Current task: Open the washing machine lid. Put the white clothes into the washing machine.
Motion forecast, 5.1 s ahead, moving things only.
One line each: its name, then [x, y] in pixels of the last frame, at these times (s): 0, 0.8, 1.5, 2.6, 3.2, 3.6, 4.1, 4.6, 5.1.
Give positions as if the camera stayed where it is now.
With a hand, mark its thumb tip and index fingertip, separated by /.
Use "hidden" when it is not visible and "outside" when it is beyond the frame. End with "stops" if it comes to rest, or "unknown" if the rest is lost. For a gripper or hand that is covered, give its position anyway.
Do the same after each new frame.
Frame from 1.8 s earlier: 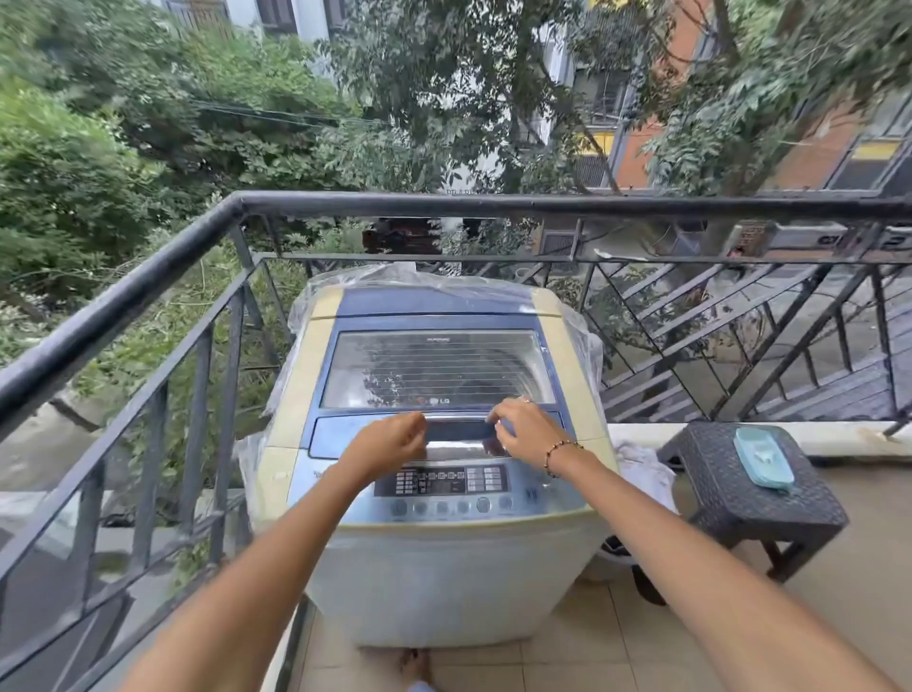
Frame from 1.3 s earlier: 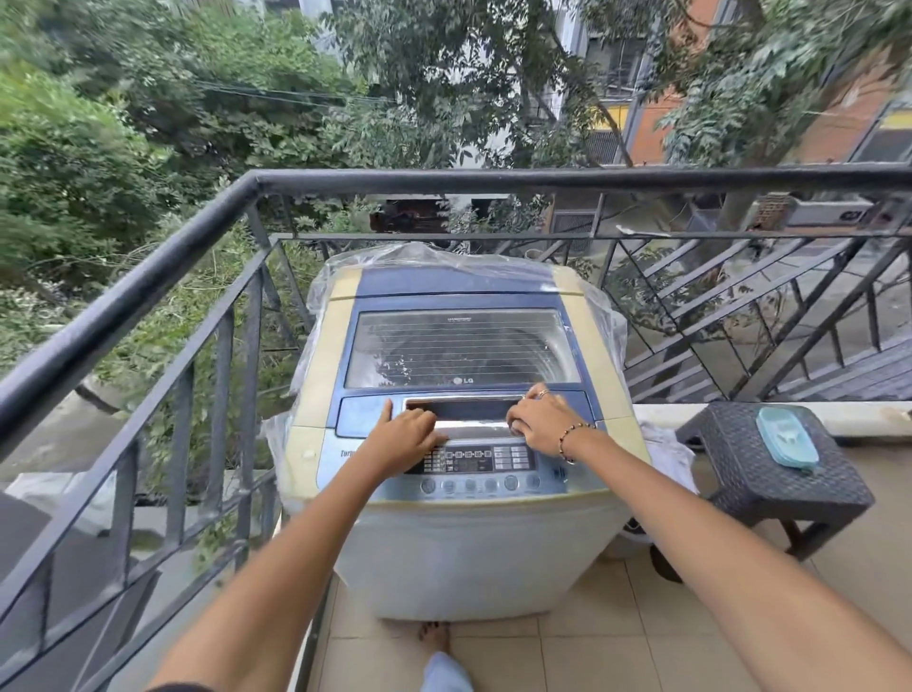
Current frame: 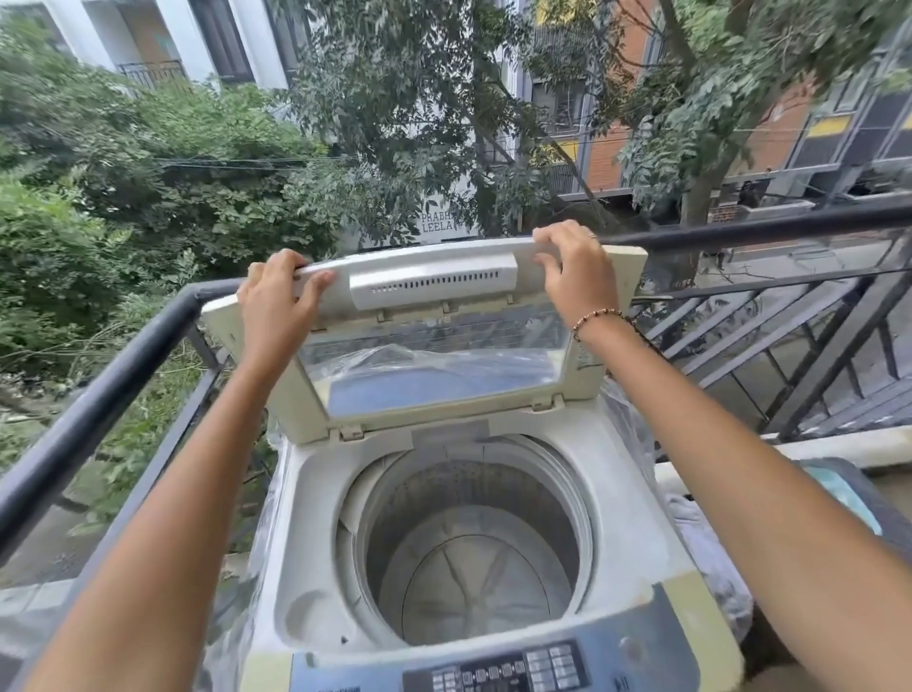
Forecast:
washing machine lid with window: [430, 345] [433, 332] [424, 337] [593, 371] stops
white garment: [708, 556] [708, 556] [708, 556] [708, 556] [708, 556] [692, 540] [694, 546] [702, 536] [710, 497]
left hand: [329, 268]/[309, 269] [333, 239]/[322, 238] [322, 235]/[311, 230] [793, 465]/[764, 453] [707, 505]/[707, 513] [666, 535]/[668, 538] [682, 538]/[685, 556] [688, 522]/[686, 536] [682, 464]/[700, 465]
right hand: [541, 254]/[539, 238] [517, 229]/[515, 212] [536, 249]/[530, 205] [858, 493]/[844, 479] [768, 533]/[759, 532] [697, 532]/[698, 498] [694, 559]/[685, 527] [716, 527]/[708, 528] [730, 489]/[712, 507]

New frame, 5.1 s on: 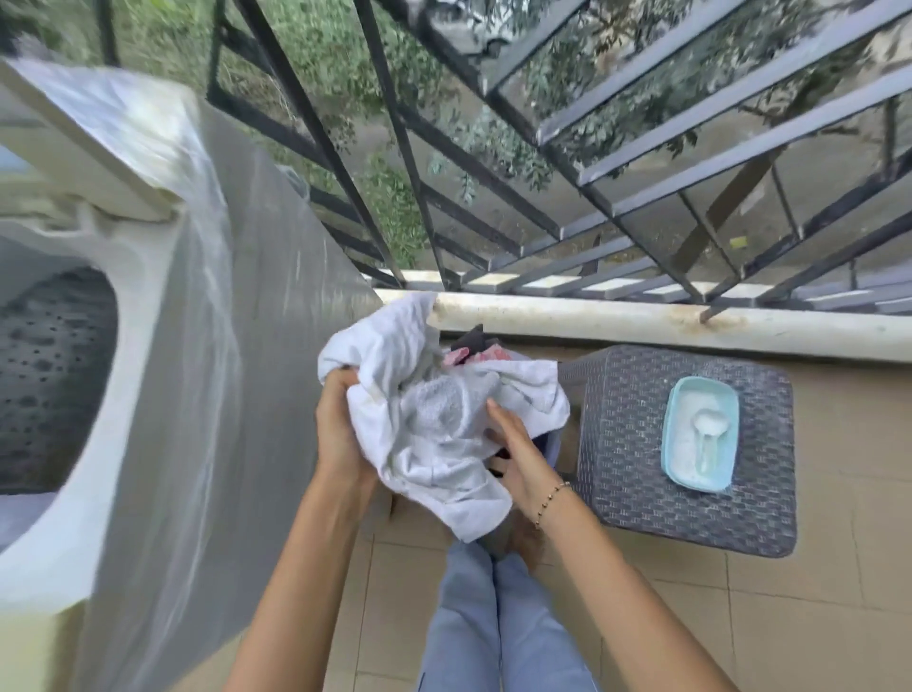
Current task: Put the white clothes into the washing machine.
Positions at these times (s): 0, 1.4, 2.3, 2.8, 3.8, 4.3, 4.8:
white garment: [430, 414] [175, 339] [162, 423] stops
white towel: hidden [493, 422] [493, 422] [493, 422] [481, 440] [492, 419] [431, 351]
left hand: [361, 370]/[386, 380] outside outside [427, 394]/[439, 397] [431, 428]/[437, 431] [435, 356]/[439, 368] [312, 311]/[327, 293]
right hand: [488, 403]/[486, 407] outside [46, 255]/[9, 256] [471, 384]/[467, 377] [484, 405]/[481, 412] unknown

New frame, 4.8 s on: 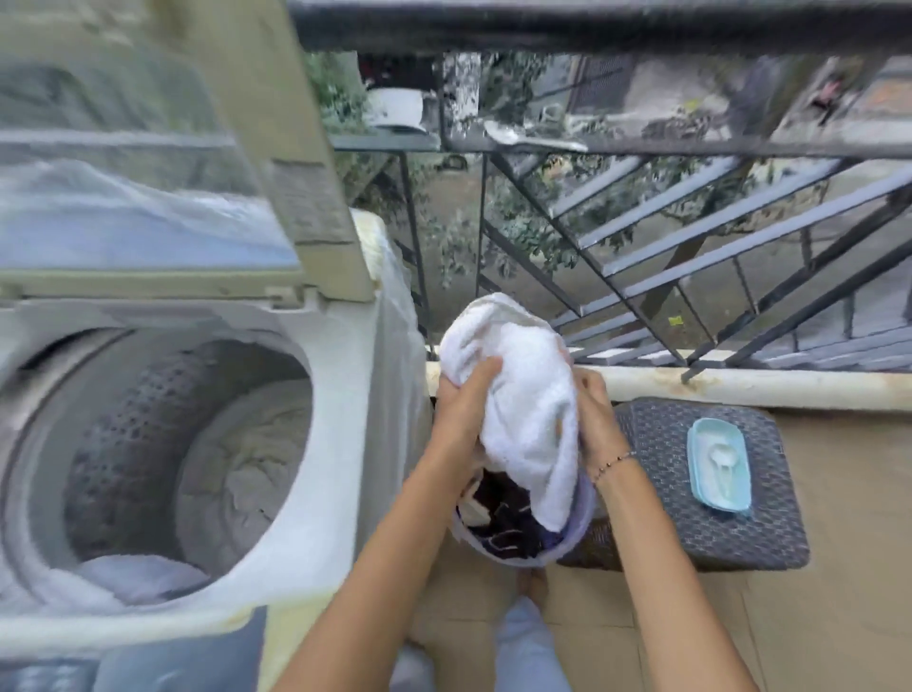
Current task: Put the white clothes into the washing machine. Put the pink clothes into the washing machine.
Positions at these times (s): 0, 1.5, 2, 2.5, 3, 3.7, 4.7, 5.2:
white towel: [519, 399] [287, 490] stops
pink patterned garment: [471, 439] [471, 439] [471, 439] [471, 439] [497, 444] [509, 485] [516, 438] [447, 317]
left hand: [505, 358]/[491, 349] [190, 388]/[213, 389] [511, 406]/[517, 415] [504, 461]/[511, 464] [502, 478]/[501, 486] [500, 476]/[510, 462] [522, 416]/[505, 405] [397, 284]/[372, 261]
right hand: [562, 352]/[557, 366] [318, 407]/[295, 409] [549, 423]/[537, 420] [552, 456]/[552, 452] [526, 475]/[533, 459] [506, 406]/[500, 420] [540, 414]/[541, 383] [484, 290]/[475, 278]

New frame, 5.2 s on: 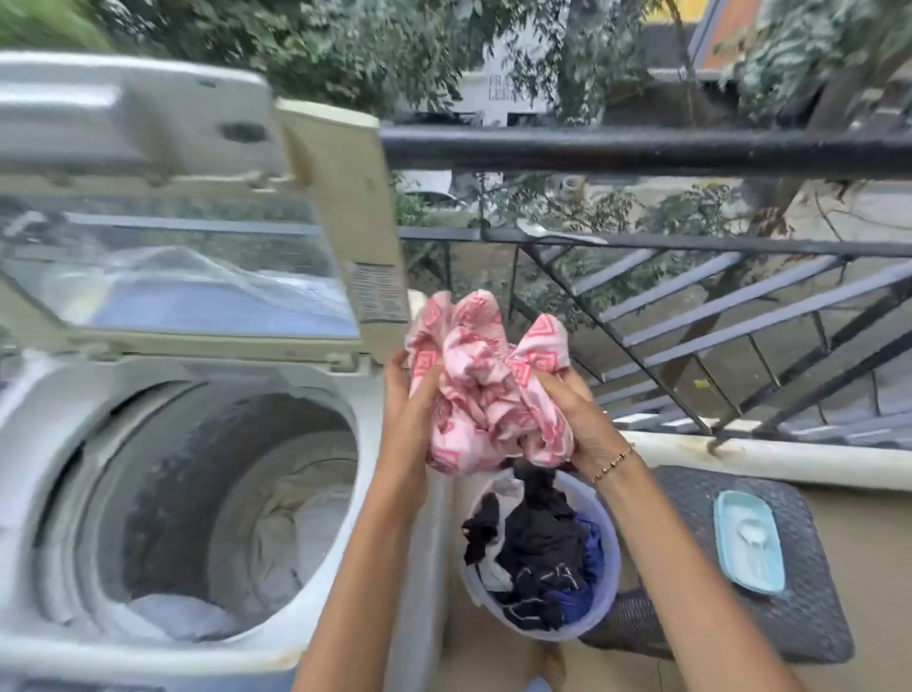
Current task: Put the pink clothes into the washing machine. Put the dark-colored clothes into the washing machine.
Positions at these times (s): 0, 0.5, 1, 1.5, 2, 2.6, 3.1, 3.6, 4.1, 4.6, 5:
pink patterned garment: [484, 385] [258, 453] [294, 546] [294, 546] hidden hidden hidden hidden hidden hidden hidden
bundle of black and grey clothes: [532, 545] [532, 545] [532, 545] [532, 545] [532, 545] [532, 545] [538, 506] [535, 516] [536, 532] [528, 507] [526, 514]
left hand: [449, 362]/[427, 339] [163, 432]/[187, 428] [238, 446]/[252, 440] [518, 464]/[526, 464] [567, 544]/[578, 547] [515, 554]/[524, 553] [510, 532]/[524, 552] [525, 563]/[528, 558] [514, 559]/[519, 556] [523, 527]/[511, 534] [489, 533]/[494, 533]
right hand: [521, 368]/[512, 355] [250, 443]/[285, 414] [306, 460]/[301, 453] [568, 487]/[558, 488] [614, 542]/[607, 547] [552, 567]/[560, 521] [533, 533]/[528, 525] [549, 506]/[544, 523] [547, 538]/[552, 539] [528, 571]/[527, 564] [538, 539]/[532, 554]

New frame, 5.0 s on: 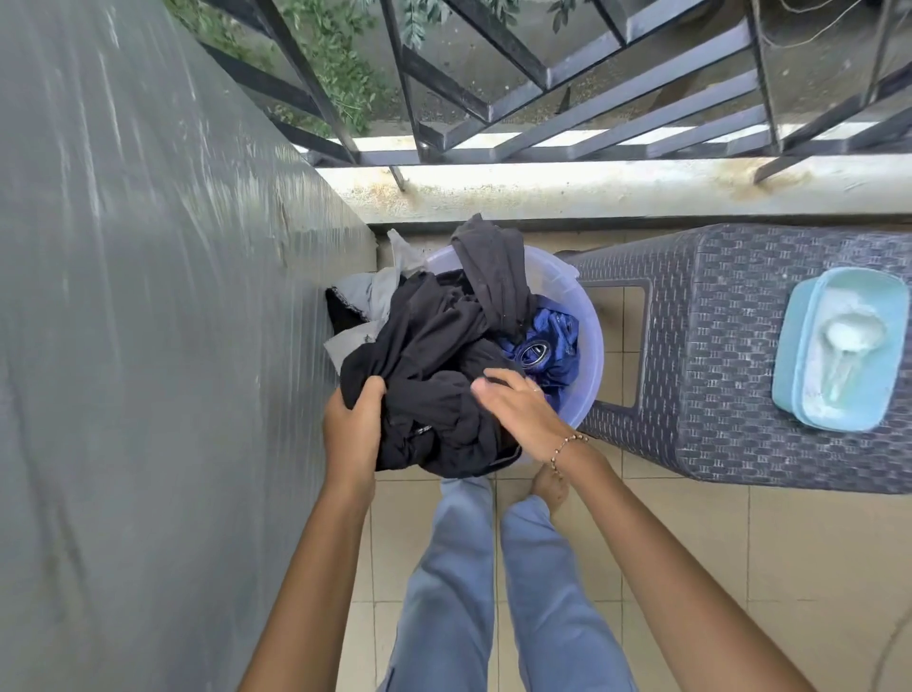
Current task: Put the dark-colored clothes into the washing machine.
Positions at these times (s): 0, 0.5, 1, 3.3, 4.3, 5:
bundle of black and grey clothes: [435, 364] [434, 369] [441, 365] [460, 493] [436, 369] [472, 366]
left hand: [382, 384]/[388, 385] [377, 403]/[382, 392] [366, 372]/[384, 373] [426, 519]/[364, 533] [431, 394]/[435, 388] [456, 504]/[454, 382]
right hand: [469, 381]/[468, 387] [509, 389]/[515, 363] [508, 383]/[506, 402] [509, 305]/[468, 326] [464, 485]/[462, 494] [560, 289]/[501, 304]

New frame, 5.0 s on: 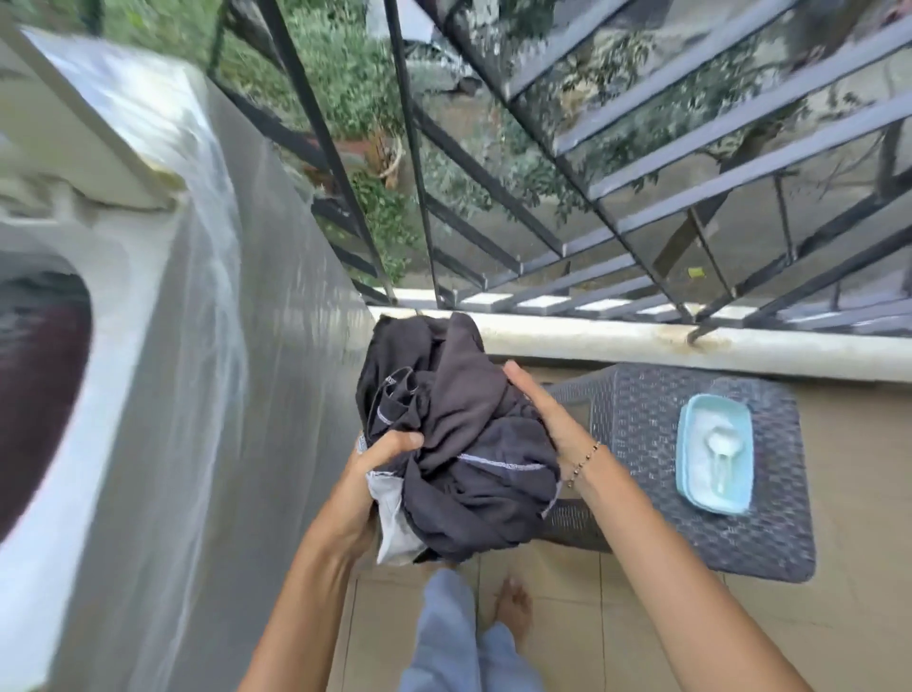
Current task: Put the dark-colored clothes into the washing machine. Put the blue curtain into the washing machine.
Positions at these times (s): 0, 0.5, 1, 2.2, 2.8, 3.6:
bundle of black and grey clothes: [456, 439] [303, 374] outside [89, 444] [89, 444] hidden
blue curtain with metal eyelets: [500, 455] [500, 455] [500, 455] [500, 455] [500, 455] [476, 464]

